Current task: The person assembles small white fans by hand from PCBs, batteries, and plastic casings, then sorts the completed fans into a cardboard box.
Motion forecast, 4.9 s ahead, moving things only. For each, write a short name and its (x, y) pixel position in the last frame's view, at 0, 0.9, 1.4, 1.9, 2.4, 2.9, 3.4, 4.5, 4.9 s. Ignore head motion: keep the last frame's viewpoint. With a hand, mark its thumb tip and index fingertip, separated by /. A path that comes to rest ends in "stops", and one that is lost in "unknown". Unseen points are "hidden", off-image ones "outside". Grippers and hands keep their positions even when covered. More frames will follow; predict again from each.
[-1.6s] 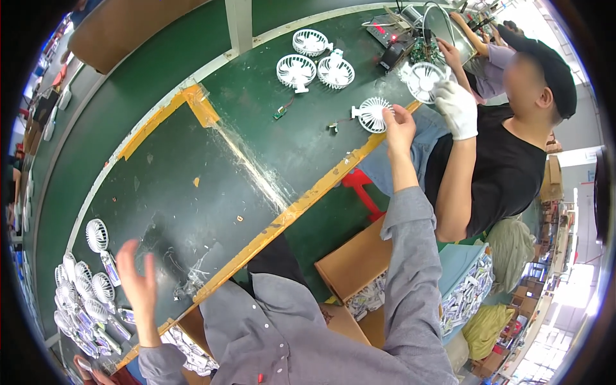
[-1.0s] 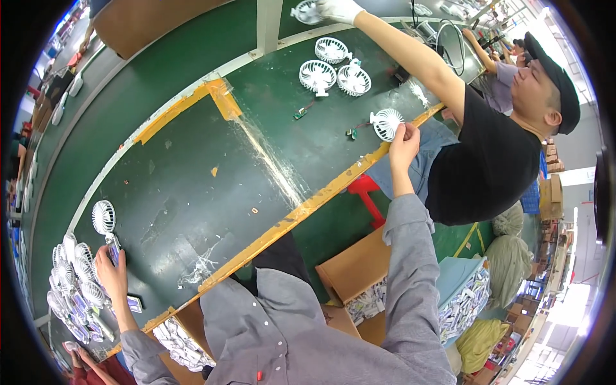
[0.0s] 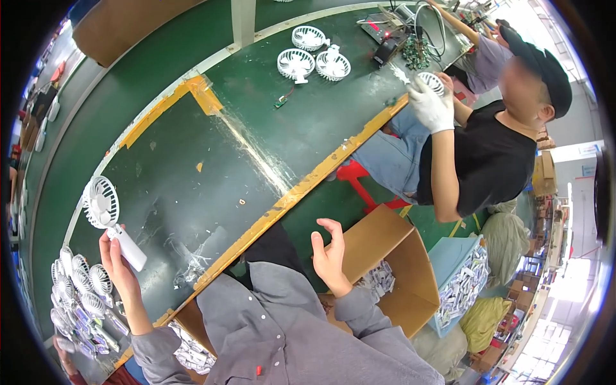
white fan head with circuit board: (101, 202) (241, 222) (272, 245) (299, 254) (305, 302) (292, 308) (279, 314) (240, 306) (272, 354)
white fan handle casing with battery: (131, 250) (242, 269) (291, 293) (315, 295) (332, 308) (304, 332) (314, 329) (386, 302) hidden
left hand: (112, 240)/(113, 228) (242, 261)/(226, 259) (273, 278)/(272, 266) (306, 297)/(303, 279) (298, 289)/(294, 283) (291, 315)/(292, 306) (291, 330)/(297, 328) (261, 328)/(260, 324) (286, 330)/(284, 325)
right hand: (316, 232)/(322, 222) (242, 283)/(236, 251) (294, 287)/(288, 265) (315, 291)/(316, 268) (327, 305)/(326, 290) (295, 330)/(297, 333) (300, 329)/(301, 327) (387, 285)/(386, 289) (334, 290)/(335, 260)

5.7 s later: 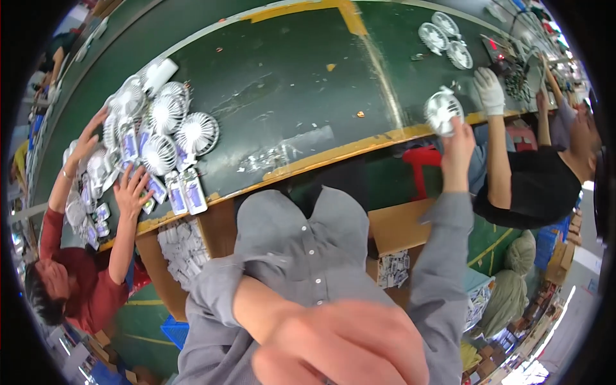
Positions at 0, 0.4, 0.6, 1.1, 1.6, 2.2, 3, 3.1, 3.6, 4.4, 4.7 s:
white fan head with circuit board: (444, 113) (442, 81) stops
white fan head with circuit board: (197, 133) (197, 133) (197, 133) (192, 137) (220, 134) (328, 221) (325, 224) (339, 225) (371, 225) (451, 236) (388, 205)
white fan handle casing with battery: (193, 193) (193, 193) (193, 193) (176, 197) (235, 209) (376, 232) (380, 274) (393, 259) (426, 287) hidden hidden
left hand: outside outside (267, 323)/(274, 323) (202, 161)/(195, 154) (283, 150)/(275, 136) (357, 214)/(373, 195) (366, 249)/(373, 246) (371, 267)/(378, 265) (319, 217)/(320, 204) (328, 189)/(354, 189) (336, 215)/(333, 166)
right hand: (451, 115)/(450, 114) (433, 93)/(452, 95) (398, 114)/(413, 103) (325, 176)/(324, 167) (303, 175)/(303, 142) (376, 201)/(365, 207) (376, 255)/(380, 263) (384, 272)/(386, 280) (464, 259)/(458, 273) (404, 228)/(385, 200) (380, 212)/(389, 186)

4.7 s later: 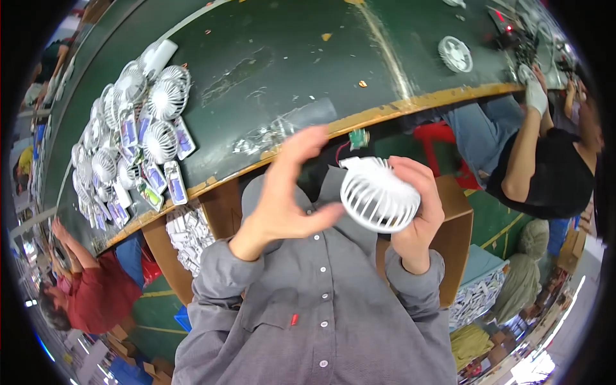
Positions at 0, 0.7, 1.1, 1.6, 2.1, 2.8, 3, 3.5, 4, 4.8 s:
white fan head with circuit board: (379, 196) (263, 182) (419, 81) (454, 37) stops
white fan head with circuit board: (161, 141) (161, 141) (166, 142) (139, 143) (243, 165) (342, 175) (266, 201) (297, 204) (327, 206) (381, 190)
white fan handle casing with battery: (175, 183) (175, 183) (175, 171) (175, 151) (340, 170) (444, 223) (404, 233) (385, 248) (388, 267) hidden
left hand: (336, 200)/(330, 143) (335, 180)/(317, 155) (189, 155)/(153, 141) (162, 146)/(116, 138) (272, 201)/(185, 126) (360, 210)/(375, 183) (354, 208)/(374, 197) (348, 229)/(353, 223) (349, 265)/(355, 263) (309, 149)/(314, 132)
right hand: (388, 196)/(397, 166) (377, 175)/(389, 146) (438, 91)/(430, 88) (486, 65)/(482, 63) (316, 193)/(305, 152) (497, 262)/(412, 236) (415, 240)/(389, 226) (364, 231)/(361, 245) (368, 271)/(370, 278) (365, 224)/(425, 157)

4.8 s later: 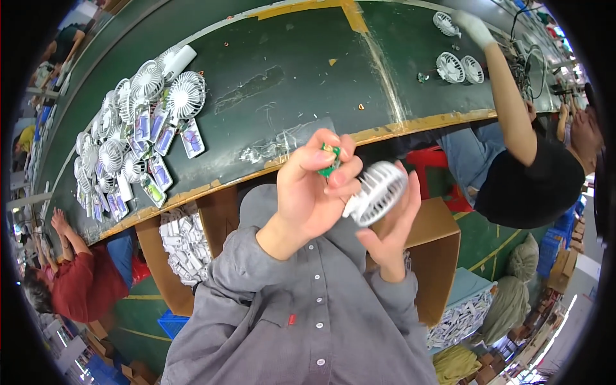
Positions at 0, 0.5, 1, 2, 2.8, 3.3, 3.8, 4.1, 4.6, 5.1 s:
white fan head with circuit board: (377, 193) (371, 151) (422, 94) (476, 84) stops
white fan head with circuit board: (185, 97) (185, 97) (196, 93) (221, 134) (269, 195) (304, 220) (317, 214) (338, 204) (401, 120) (450, 73)
white fan handle casing with battery: (166, 139) (166, 139) (162, 149) (346, 176) (366, 249) (369, 278) hidden hidden hidden hidden
white fan handle casing with battery: (192, 139) (192, 139) (192, 139) (192, 139) (192, 139) (192, 139) (192, 139) (192, 139) (218, 134) (240, 130)
left hand: (320, 155)/(326, 140) (276, 86)/(251, 60) (209, 110)/(174, 92) (256, 145)/(226, 123) (339, 222)/(348, 216) (355, 251)/(358, 246) (284, 182)/(287, 166) (286, 167)/(297, 155) (225, 114)/(220, 94) (221, 127)/(225, 118)
right hand: (360, 230)/(416, 173) (420, 144)/(357, 131) (431, 87)/(427, 88) (348, 159)/(344, 132) (354, 219)/(355, 227) (365, 254)/(368, 265) (410, 268)/(419, 261) (381, 215)/(361, 187) (405, 142)/(413, 124) (434, 85)/(444, 73)

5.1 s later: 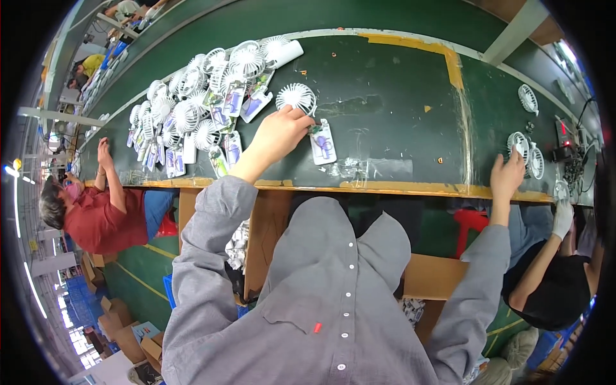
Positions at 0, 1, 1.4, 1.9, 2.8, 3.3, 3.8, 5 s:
white fan head with circuit board: (295, 100) (332, 165) (355, 211) (354, 251) (417, 236) (467, 183) (511, 148) (511, 149)
white fan handle casing with battery: (322, 142) (404, 258) (406, 287) (398, 324) hidden hidden hidden hidden
white fan head with circuit board: (246, 60) (246, 60) (246, 60) (246, 60) (246, 60) (246, 60) (246, 60) (269, 82)
white fan handle casing with battery: (234, 98) (234, 98) (234, 98) (234, 98) (234, 98) (234, 98) (232, 91) (250, 88)
left hand: (304, 133)/(310, 125) (401, 243)/(408, 232) (390, 254)/(392, 253) (381, 303)/(383, 299) (347, 171)/(361, 155) (232, 96)/(204, 77) (246, 94)/(229, 79) (263, 69)/(257, 56)
right hand: (500, 154)/(511, 145) (411, 230)/(414, 238) (406, 256)/(407, 269) (397, 306)/(401, 314) (385, 255)/(402, 245) (493, 198)/(482, 179) (494, 153)/(502, 141) (402, 209)/(403, 198)

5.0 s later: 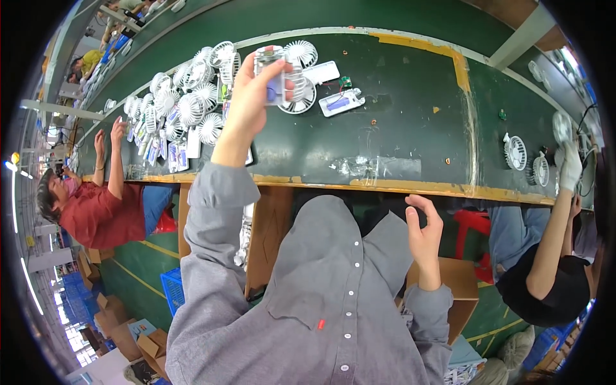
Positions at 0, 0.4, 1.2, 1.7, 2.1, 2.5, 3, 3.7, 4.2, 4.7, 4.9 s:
white fan head with circuit board: (287, 75) (440, 188) (479, 208) (467, 211) (410, 203) (407, 226) (406, 241) (405, 268) (441, 241) (484, 198) (491, 186)
white fan handle casing with battery: (270, 79) (425, 193) (387, 237) (412, 261) (406, 267) (398, 284) (401, 303) (433, 318) hidden hidden hidden
left hand: (282, 62)/(275, 48) (411, 210)/(444, 155) (404, 243)/(392, 216) (408, 239)/(430, 240) (397, 243)/(409, 234) (388, 259)/(399, 257) (394, 282)/(402, 280) (360, 229)/(365, 218) (403, 184)/(411, 173) (305, 105)/(301, 73) (308, 114)/(307, 80)
right hand: (411, 210)/(413, 198) (426, 246)/(408, 193) (466, 232)/(462, 212) (479, 226)/(442, 196) (425, 241)/(404, 242) (401, 266)/(393, 273) (404, 288)/(399, 294) (444, 303)/(436, 310) (458, 250)/(441, 221) (505, 215)/(492, 191) (507, 199)/(497, 181)

